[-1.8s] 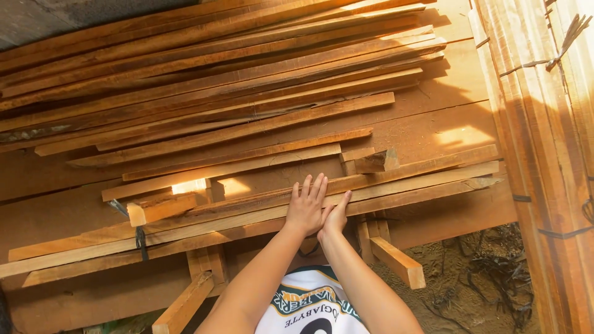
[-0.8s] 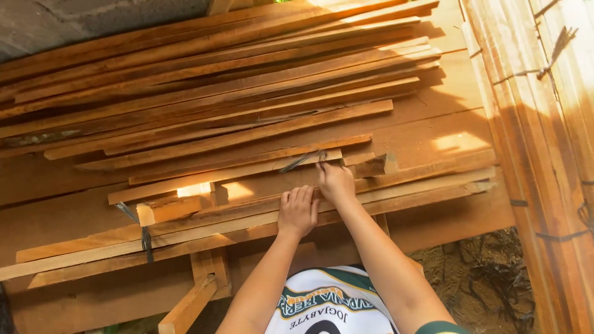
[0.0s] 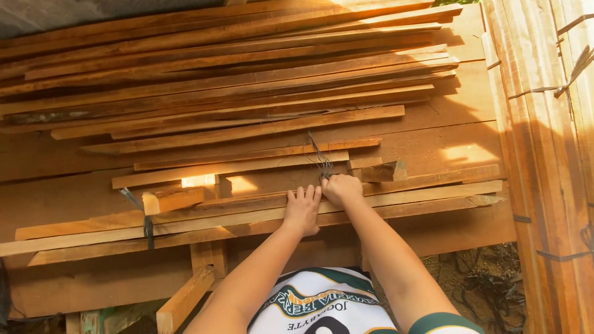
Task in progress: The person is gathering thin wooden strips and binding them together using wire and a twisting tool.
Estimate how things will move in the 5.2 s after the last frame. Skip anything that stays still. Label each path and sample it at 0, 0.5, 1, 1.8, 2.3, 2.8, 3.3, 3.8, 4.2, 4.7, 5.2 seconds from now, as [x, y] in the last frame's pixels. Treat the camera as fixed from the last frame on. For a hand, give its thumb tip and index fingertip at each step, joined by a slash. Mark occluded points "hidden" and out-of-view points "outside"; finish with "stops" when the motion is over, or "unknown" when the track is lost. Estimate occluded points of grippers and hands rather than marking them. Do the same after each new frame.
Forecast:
black binding twine: [323, 165] [322, 168] [330, 200] [285, 252] [290, 257] [283, 275] [302, 255] [322, 248] [320, 245] [312, 248] [314, 249]
left hand: [312, 231]/[315, 190] [316, 232]/[316, 190] [320, 217]/[321, 215] [262, 240]/[271, 242] [264, 260]/[266, 273] [283, 246]/[279, 261] [305, 190]/[297, 191] [308, 189]/[304, 195] [306, 191]/[304, 195] [325, 190]/[308, 197] [317, 193]/[312, 197]
right hand: [324, 183]/[333, 191] [328, 182]/[332, 185] [312, 226]/[317, 228] [337, 261]/[337, 257] [347, 236]/[349, 233] [318, 253]/[318, 251] [310, 240]/[316, 246] [323, 231]/[318, 235] [322, 229]/[321, 226] [312, 227]/[317, 224] [312, 234]/[314, 227]

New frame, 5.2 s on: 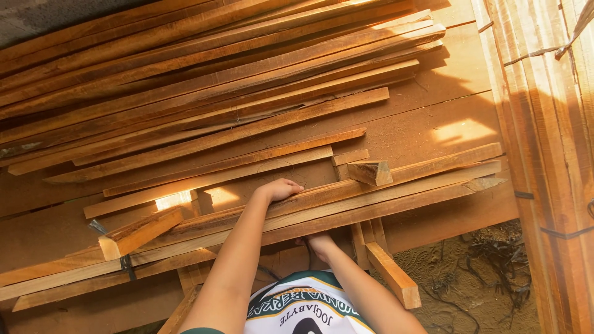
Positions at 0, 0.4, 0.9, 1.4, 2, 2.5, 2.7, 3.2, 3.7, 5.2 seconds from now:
black binding twine: [306, 247] [298, 245] [303, 258] [305, 181] [279, 153] [270, 168] [272, 169] [283, 170] [276, 166] [305, 209]
left hand: [303, 191]/[299, 193] [301, 189]/[290, 194] [308, 192]/[295, 198] [291, 177]/[293, 179] [285, 158]/[277, 161] [284, 189]/[268, 192] [297, 194]/[279, 195] [274, 138]/[278, 142] [273, 174]/[264, 181] [301, 190]/[308, 203]
right hand: [303, 232]/[304, 223] [291, 236]/[293, 243] [301, 232]/[299, 239] [302, 231]/[301, 241] [298, 236]/[298, 245] [302, 226]/[299, 227] [301, 230]/[300, 230] [301, 228]/[303, 224] [295, 231]/[296, 228] [318, 196]/[314, 214]

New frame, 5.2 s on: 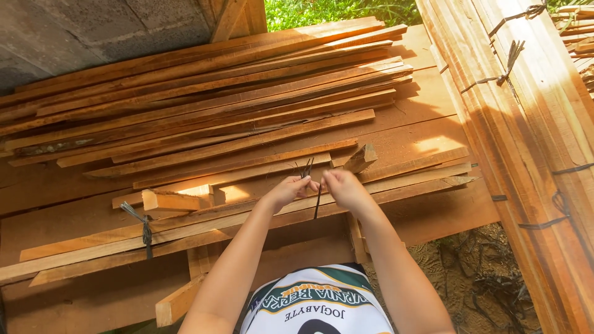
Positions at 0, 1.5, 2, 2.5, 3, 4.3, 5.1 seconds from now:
black binding twine: [316, 190] [314, 175] [308, 185] [307, 182] [306, 180] [311, 177] [309, 169]
left hand: [311, 176]/[317, 188] [302, 173]/[310, 183] [302, 171]/[309, 180] [296, 171]/[302, 178] [295, 168]/[300, 174] [312, 172]/[317, 181] [319, 176]/[313, 186]
right hand: [326, 175]/[323, 190] [312, 136]/[305, 140] [322, 169]/[316, 167] [317, 184]/[311, 184] [314, 199]/[308, 198] [314, 190]/[313, 187] [311, 189]/[310, 194]

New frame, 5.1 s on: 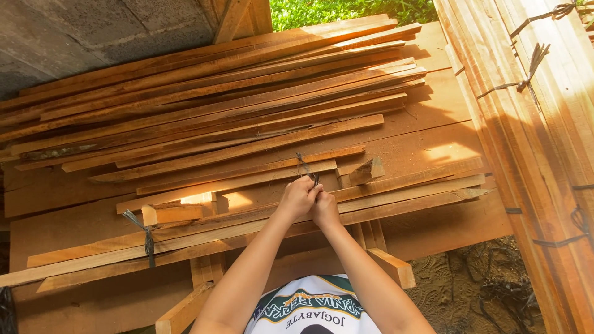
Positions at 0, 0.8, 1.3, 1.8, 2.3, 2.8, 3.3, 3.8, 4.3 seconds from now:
left hand: [320, 187]/[314, 196] [308, 178]/[315, 185] [313, 172]/[309, 184] [308, 175]/[314, 183] [316, 186]/[315, 193] [312, 180]/[314, 184] [310, 183]/[314, 191] [311, 192]/[313, 193] [309, 191]/[311, 192]
right hand: [312, 197]/[311, 203] [312, 191]/[307, 202] [314, 189]/[306, 196] [313, 188]/[306, 195] [314, 190]/[306, 195] [314, 188]/[307, 193] [311, 190]/[307, 192] [318, 187]/[314, 191] [312, 199]/[313, 189]

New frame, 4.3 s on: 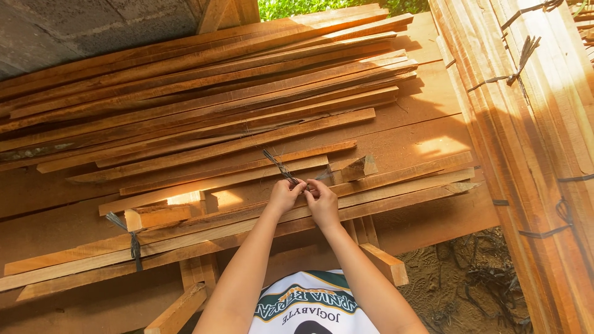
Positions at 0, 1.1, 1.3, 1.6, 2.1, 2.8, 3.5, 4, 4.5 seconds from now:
left hand: [304, 186]/[306, 186] [308, 182]/[307, 183] [306, 181]/[306, 182] [303, 177]/[304, 184] [298, 178]/[296, 186] [300, 173]/[298, 187] [306, 181]/[308, 190] stops
right hand: [308, 193]/[309, 183] [310, 194]/[306, 189] [312, 190]/[310, 181] [309, 182]/[304, 184] [306, 203]/[310, 212] [308, 198]/[311, 201] stops

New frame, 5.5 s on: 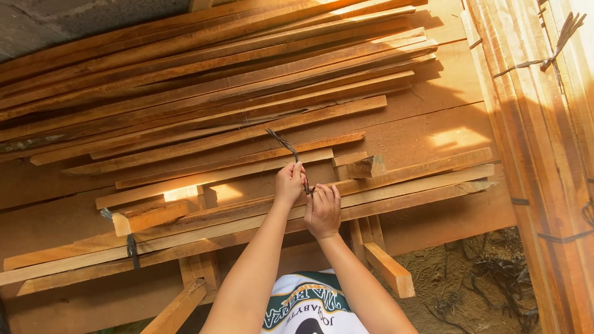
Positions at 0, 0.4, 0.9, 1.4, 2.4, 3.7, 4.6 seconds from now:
left hand: [298, 163]/[306, 174] [306, 161]/[310, 173] [301, 167]/[307, 174] [304, 200]/[303, 198] [309, 186]/[310, 190] [303, 173]/[309, 179] [307, 167]/[313, 173]
right hand: [307, 194]/[309, 198] [306, 198]/[309, 204] [306, 198]/[310, 203] [307, 199]/[311, 204] [303, 195]/[309, 200] [305, 201]/[309, 210] [306, 210]/[319, 215]

